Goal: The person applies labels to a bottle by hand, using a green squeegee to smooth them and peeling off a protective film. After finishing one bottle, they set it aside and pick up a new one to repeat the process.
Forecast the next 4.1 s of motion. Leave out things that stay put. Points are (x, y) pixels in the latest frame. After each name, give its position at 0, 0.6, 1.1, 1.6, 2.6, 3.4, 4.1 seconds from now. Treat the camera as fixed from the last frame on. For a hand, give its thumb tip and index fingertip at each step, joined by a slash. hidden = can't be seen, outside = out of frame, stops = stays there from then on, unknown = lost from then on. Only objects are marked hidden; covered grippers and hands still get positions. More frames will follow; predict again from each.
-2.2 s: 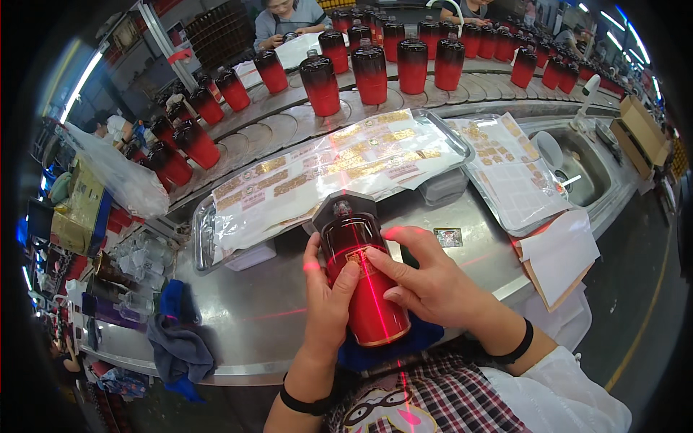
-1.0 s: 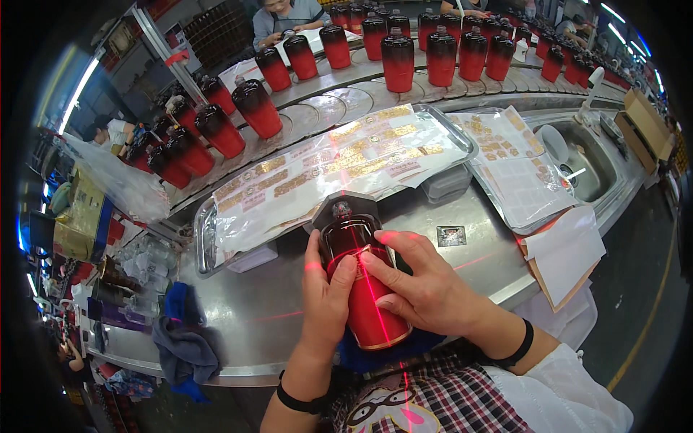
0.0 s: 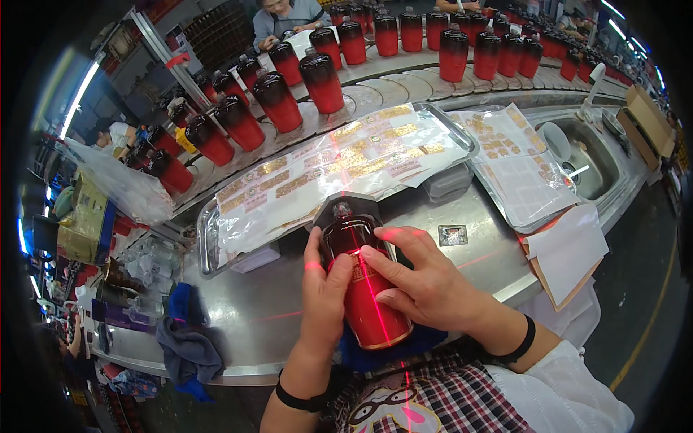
green squeegee: (403, 258) (405, 260) (413, 250) (408, 243) hidden hidden hidden
gold label on clear film: (361, 265) (360, 263) (362, 263) (360, 264) (364, 261) (356, 274) (481, 137)
left hand: (350, 256)/(322, 228) (351, 253)/(329, 223) (343, 255)/(323, 224) (330, 257)/(318, 226) (357, 261)/(339, 256) (361, 284)/(356, 277) (345, 299)/(320, 260)
right hand: (381, 296)/(368, 252) (384, 299)/(370, 256) (397, 233)/(394, 222) (389, 234)/(378, 224) (398, 241)/(376, 219) (365, 275)/(370, 261) (485, 127)/(490, 125)

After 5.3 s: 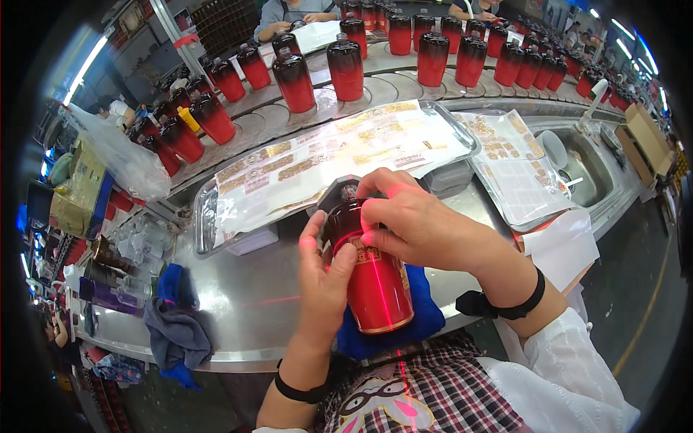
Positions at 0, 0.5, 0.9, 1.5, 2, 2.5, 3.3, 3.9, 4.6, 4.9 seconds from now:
red and black bottle: (370, 266) (369, 265) (367, 266) (366, 265) (367, 267) (367, 267) (368, 270) (365, 266) (367, 264) (363, 281)
green squeegee: hidden hidden hidden hidden hidden (380, 215) (366, 256) (401, 202) (405, 231) (435, 235)
gold label on clear film: (365, 249) (366, 251) (362, 248) (363, 249) (363, 248) (363, 250) (363, 248) (364, 247) (360, 244) (355, 269)
left hand: (345, 244)/(324, 213) (350, 243)/(326, 213) (345, 241)/(326, 214) (347, 240)/(328, 212) (349, 243)/(327, 213) (348, 240)/(329, 212) (332, 235)/(328, 212) (367, 276)/(365, 233) (330, 185)/(353, 189) (335, 199)/(349, 207)
right hand: (369, 236)/(376, 228) (375, 243)/(390, 234) (372, 235)/(388, 230) (372, 244)/(388, 230) (373, 244)/(390, 229) (382, 222)/(377, 196) (364, 253)/(360, 239) (394, 208)/(392, 190) (397, 223)/(399, 206) (433, 214)/(427, 206)

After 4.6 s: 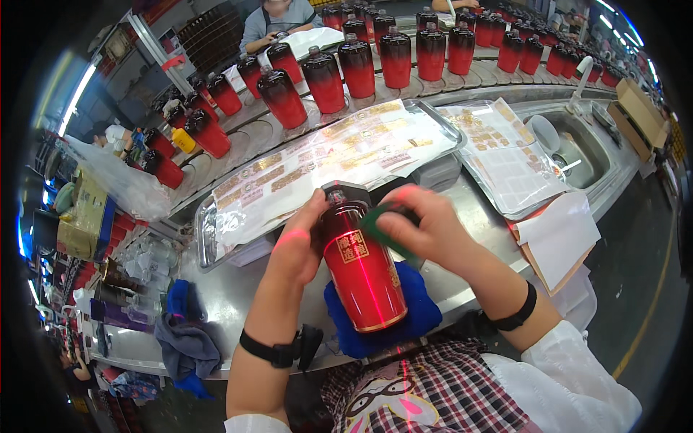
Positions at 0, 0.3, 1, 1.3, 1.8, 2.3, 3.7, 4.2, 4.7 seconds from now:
red and black bottle: (361, 266) (358, 282) (355, 278) (357, 277) (357, 278) (359, 278) (356, 283) (347, 306) (243, 427)
green squeegee: (392, 231) (423, 232) (420, 256) (419, 263) (419, 259) (415, 258) hidden (381, 373) (342, 326)
gold label on clear film: (352, 247) (349, 271) (348, 275) (353, 271) (351, 270) (354, 273) (364, 273) (363, 306) (255, 424)
left hand: (317, 193)/(341, 195) (323, 206)/(339, 212) (316, 201)/(338, 206) (319, 197)/(341, 202) (319, 199)/(336, 204) (319, 200)/(338, 206) (314, 201)/(327, 207) (308, 253)/(308, 252) outside
right hand: (383, 224)/(385, 207) (418, 212)/(413, 204) (413, 274)/(385, 268) (411, 285)/(382, 279) (405, 283)/(369, 271) (397, 280)/(366, 273) (340, 263)/(326, 246) (405, 363)/(390, 365) (343, 317)/(316, 315)

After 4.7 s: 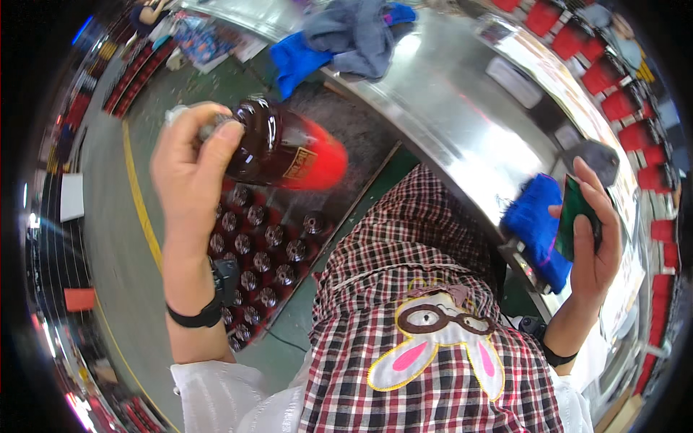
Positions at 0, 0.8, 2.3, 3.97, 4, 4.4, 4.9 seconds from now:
red and black bottle: hidden hidden (656, 186) (545, 187) (546, 187) (543, 184) (541, 194)
green squeegee: (574, 219) (617, 231) hidden hidden hidden hidden hidden
left hand: (233, 125)/(224, 114) (297, 228)/(288, 227) (610, 135)/(592, 109) (591, 145)/(578, 176) (592, 145)/(578, 176) (590, 141)/(575, 171) (590, 153)/(571, 172)
right hand: (583, 215)/(581, 186) (624, 215)/(617, 197) unknown

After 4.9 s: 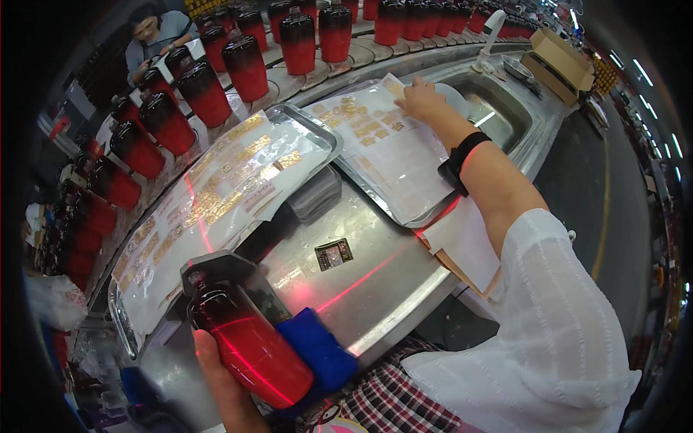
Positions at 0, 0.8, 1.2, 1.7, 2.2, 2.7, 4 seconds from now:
gold label on clear film: hidden (408, 126) (299, 305) (244, 318) (215, 319) (272, 371) (252, 368)
left hand: (192, 334)/(223, 303) (178, 346)/(159, 316) (275, 308)/(274, 297) (222, 327)/(227, 319) (208, 335)/(205, 337) (260, 368)/(255, 376) (232, 369)/(237, 366)
right hand: (396, 106)/(407, 95) (408, 122)/(410, 118) (296, 298)/(298, 280) (374, 135)/(377, 136) (357, 151)/(350, 140) (271, 345)/(268, 339) (270, 371)/(271, 366)

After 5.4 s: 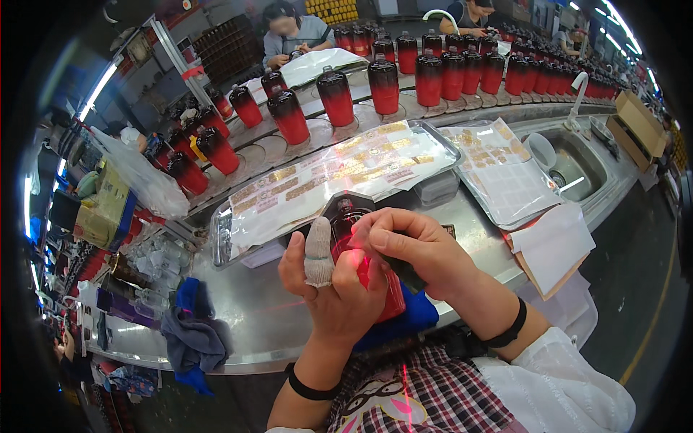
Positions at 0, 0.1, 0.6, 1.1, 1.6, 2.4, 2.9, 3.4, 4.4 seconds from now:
red and black bottle: (368, 265) (368, 265) (368, 265) (368, 265) (368, 265) (364, 267) (361, 276) (331, 262) (362, 263)
gold label on clear film: (366, 249) (369, 250) (380, 249) (357, 249) (355, 269) (429, 204) hidden hidden (431, 220)
left hand: (370, 256)/(347, 250) (369, 260)/(351, 255) (333, 266)/(333, 265) (364, 265)/(347, 256) (331, 278)/(329, 267) (360, 268)/(346, 239) (348, 273)/(322, 243) (326, 282)/(304, 250) (381, 323)/(328, 261)
right hand: (376, 237)/(360, 239) (379, 232)/(362, 236) (380, 241)/(385, 240) (363, 250)/(369, 248) (375, 263)/(378, 254) (436, 185)/(443, 178) (480, 135)/(483, 134) (468, 122)/(468, 117) (438, 209)/(446, 203)

